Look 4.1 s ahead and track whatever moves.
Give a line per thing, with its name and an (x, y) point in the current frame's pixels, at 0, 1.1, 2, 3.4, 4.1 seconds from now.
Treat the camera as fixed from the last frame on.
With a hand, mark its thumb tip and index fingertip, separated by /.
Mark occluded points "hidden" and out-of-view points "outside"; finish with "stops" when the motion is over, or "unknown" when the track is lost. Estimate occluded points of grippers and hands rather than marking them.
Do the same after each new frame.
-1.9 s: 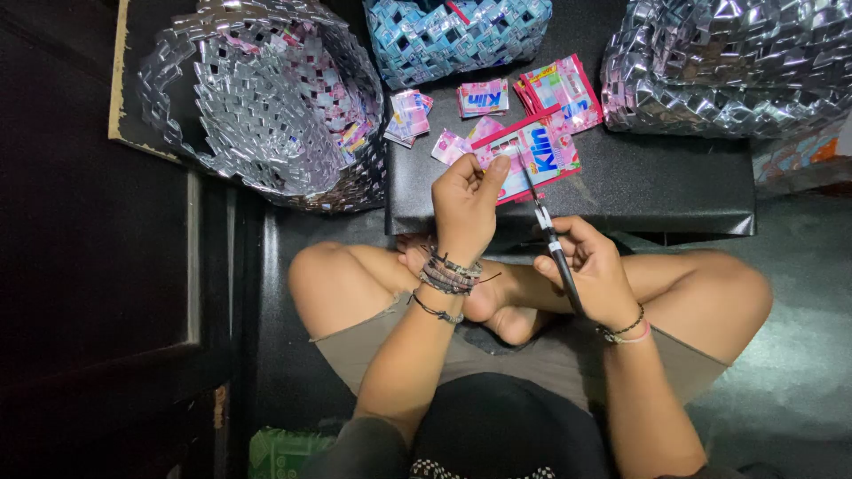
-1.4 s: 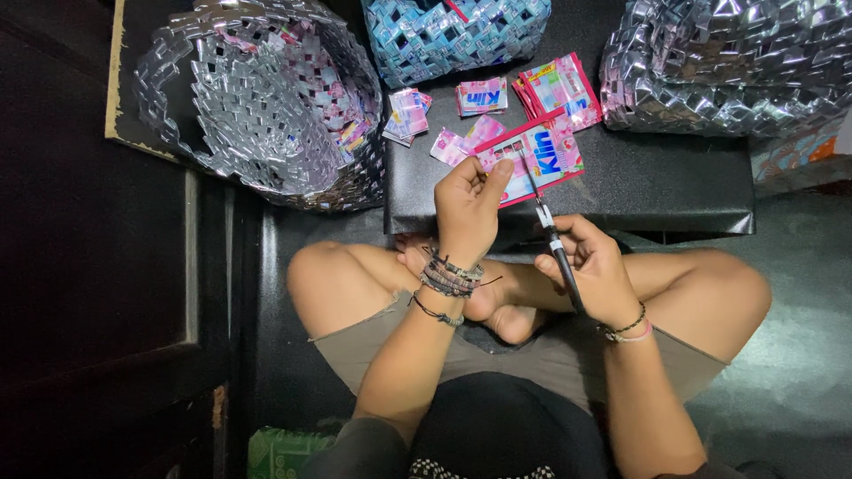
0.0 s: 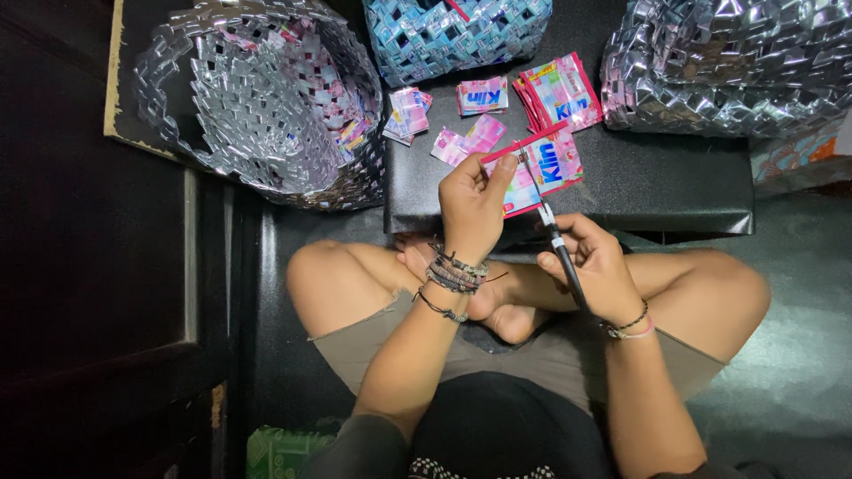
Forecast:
black and white scissors: (550, 221) (547, 213) (596, 174) stops
pink sachet piece with green patch: (511, 182) (511, 178) (533, 186) (462, 162) (489, 193)
sachet piece with blue Klin logo: (554, 161) (547, 157) (535, 170) stops
left hand: (502, 161)/(504, 169) (498, 160)/(500, 168) (532, 191)/(530, 189) (467, 174)/(473, 187) (489, 189)/(482, 208)
right hand: (541, 257)/(544, 231) (536, 249)/(542, 222) (542, 201)/(573, 177) (628, 202)/(619, 149) (494, 200)/(504, 173)

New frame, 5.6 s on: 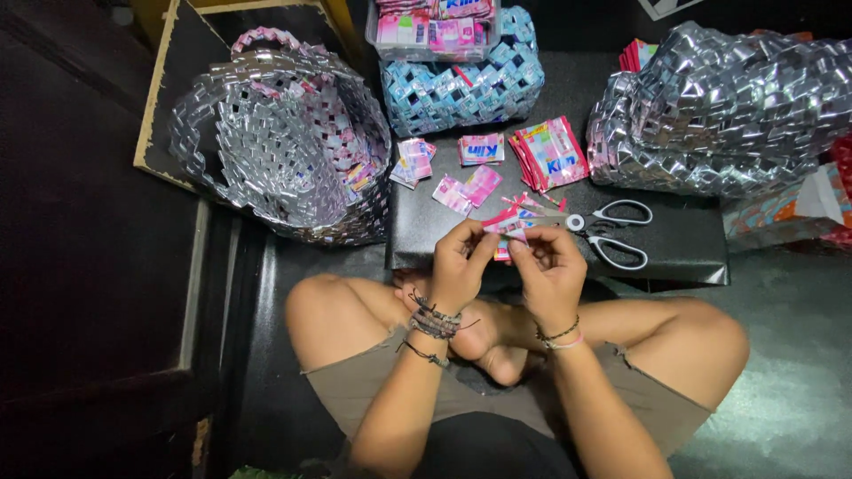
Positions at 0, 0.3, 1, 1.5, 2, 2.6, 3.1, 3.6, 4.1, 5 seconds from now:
black and white scissors: (580, 224) (580, 224) (580, 224) (580, 224) (580, 224) (580, 224) (580, 224) (580, 224) (578, 223) (592, 255)
pink sachet piece with green patch: (506, 230) (508, 232) (521, 226) (512, 229) (515, 244) (518, 225) (527, 227) (487, 238) (508, 245) (504, 252)
left hand: (496, 232)/(491, 247) (497, 231)/(504, 219) (509, 229)/(508, 233) (501, 231)/(502, 233) (498, 238)/(505, 235) (504, 236)/(510, 229) (512, 248)/(515, 238) (501, 228)/(518, 225) (517, 249)/(539, 247) (508, 247)/(530, 261)
right hand: (510, 241)/(522, 231) (513, 243)/(519, 231) (527, 236)/(538, 236) (521, 239)/(533, 230) (535, 238)/(515, 250) (519, 241)/(514, 252) (530, 243)/(519, 250) (541, 270)/(536, 247) (613, 259)/(618, 212) (596, 301)/(583, 256)

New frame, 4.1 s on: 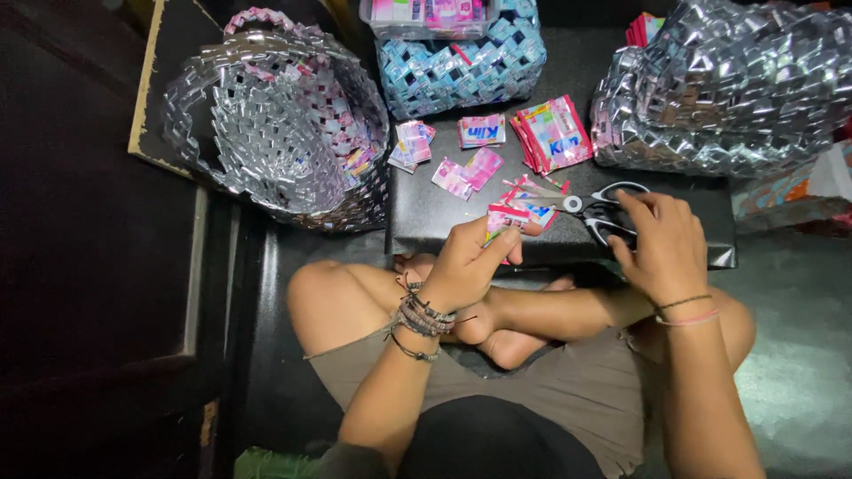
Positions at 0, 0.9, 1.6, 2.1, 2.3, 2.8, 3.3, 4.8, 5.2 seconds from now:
black and white scissors: (579, 205) (592, 237) (565, 256) (563, 254) (563, 254) (564, 255) (573, 258) (567, 258) (565, 254)
pink sachet piece with green patch: (505, 228) (500, 235) (505, 237) (504, 236) (504, 237) (504, 238) (503, 237) (510, 241) (514, 242)
left hand: (514, 231)/(537, 230) (504, 229)/(527, 243) (510, 240)/(527, 258) (510, 239)/(527, 255) (510, 239)/(526, 259) (510, 241)/(528, 256) (509, 240)/(528, 254) (517, 245)/(531, 263) (521, 245)/(536, 263)
right hand: (615, 242)/(621, 193) (596, 284)/(583, 238) (582, 301)/(557, 257) (583, 297)/(556, 254) (581, 298)/(554, 256) (582, 299)/(555, 261) (592, 299)/(562, 263) (585, 300)/(559, 264) (581, 300)/(553, 260)

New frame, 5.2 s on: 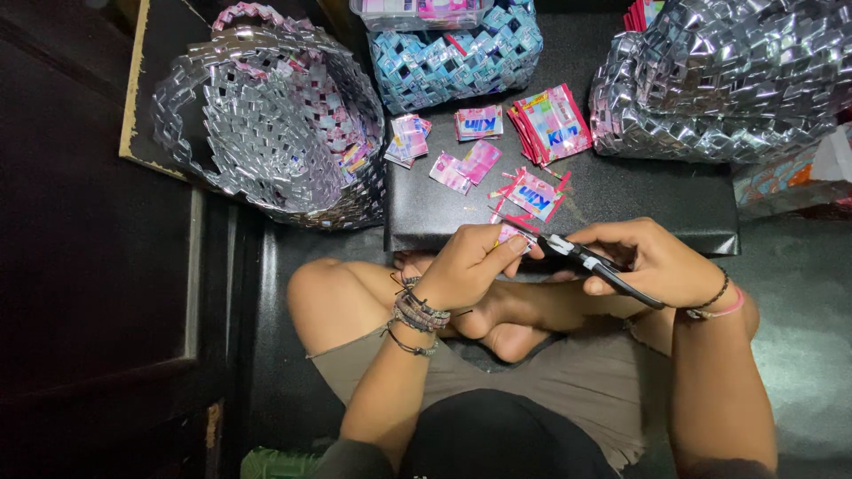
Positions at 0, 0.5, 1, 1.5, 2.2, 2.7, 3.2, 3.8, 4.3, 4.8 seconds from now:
black and white scissors: (567, 247) (607, 198) (610, 202) (611, 202) (611, 202) (611, 202) (611, 202) (611, 203) (605, 209) (584, 234)
pink sachet piece with green patch: (515, 237) (498, 227) (495, 220) (504, 227) (501, 205) (507, 213) (506, 211) (482, 205) (477, 209) (488, 221)
left hand: (522, 240)/(537, 258) (505, 228)/(516, 248) (498, 225)/(523, 213) (499, 248)/(499, 252) (504, 253)/(507, 189) (489, 232)/(499, 217) (510, 215)/(525, 208) (489, 202)/(502, 200) (481, 202)/(496, 207) (495, 216)/(508, 223)
right hand: (584, 293)/(555, 254) (608, 242)/(630, 200) (621, 224)/(623, 189) (508, 239)/(518, 231) (526, 216)/(527, 215) (519, 227)/(521, 216) (513, 238)/(513, 240) (647, 236)/(642, 198) (634, 244)/(634, 195) (598, 279)/(586, 228)

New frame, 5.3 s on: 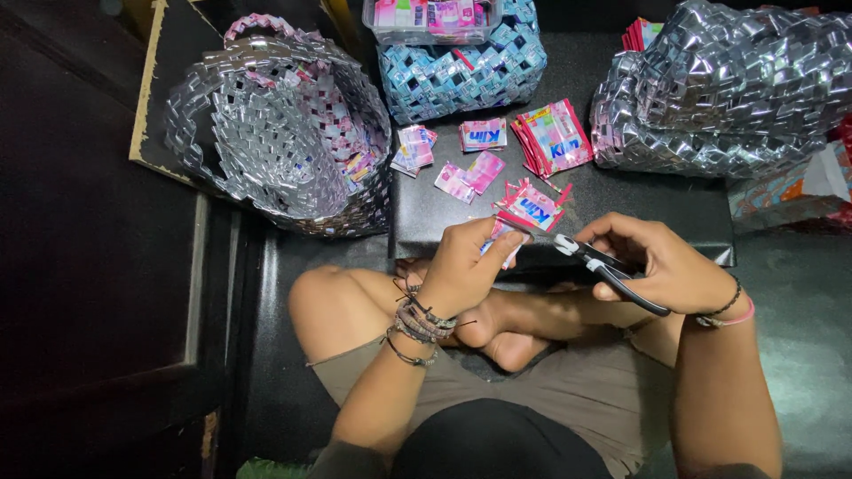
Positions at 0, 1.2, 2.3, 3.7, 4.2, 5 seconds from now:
black and white scissors: (572, 249) (570, 248) (610, 223) stops
pink sachet piece with green patch: (505, 239) (514, 245) (481, 211) (507, 169) (476, 132) (483, 135)
left hand: (517, 236)/(514, 249) (527, 240)/(535, 250) (491, 217)/(498, 198) (454, 198)/(450, 203) (471, 214)/(464, 214) (477, 217)/(468, 200)
right hand: (591, 291)/(576, 248) (588, 291)/(575, 254) (578, 242)/(577, 208) (510, 189)/(523, 171) (487, 119)/(491, 123) (483, 196)/(482, 174)

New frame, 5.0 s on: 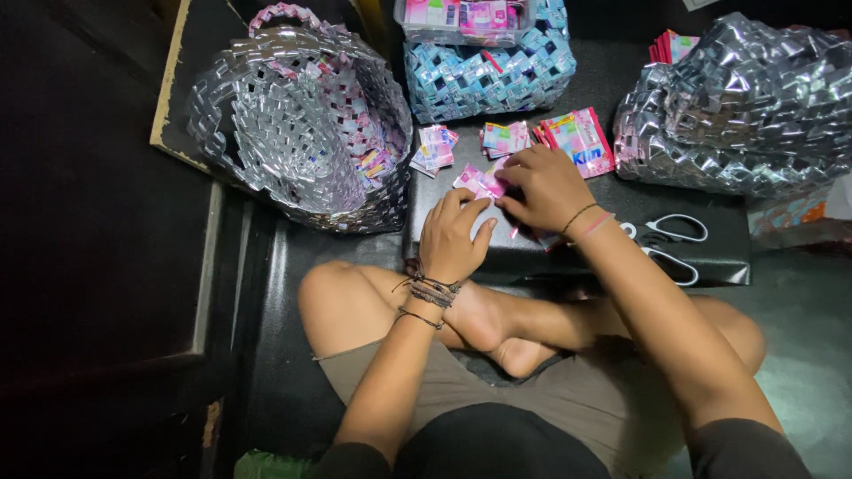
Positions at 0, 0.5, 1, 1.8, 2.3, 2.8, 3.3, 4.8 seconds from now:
sachet piece with blue Klin logo: (546, 234) (546, 234) (553, 227) (560, 223) (551, 216) (554, 230) (552, 233) (553, 238)
small pink-purple wrapper rectangle: (501, 177) (558, 164) (611, 241) (571, 239) (555, 222) (553, 226) (550, 230) (553, 235)
left hand: (494, 220)/(487, 203) (491, 220)/(485, 192) (558, 259)/(556, 236) (525, 231)/(543, 235) (540, 222)/(532, 200) (545, 229)/(534, 215) (535, 227)/(529, 217) (533, 228)/(527, 225)
right hand: (500, 199)/(500, 177) (558, 169)/(556, 157) (610, 246)/(607, 236) (587, 232)/(584, 227) (565, 219)/(565, 217) (573, 225)/(577, 225) (571, 227)/(579, 233) (574, 231)/(584, 243)

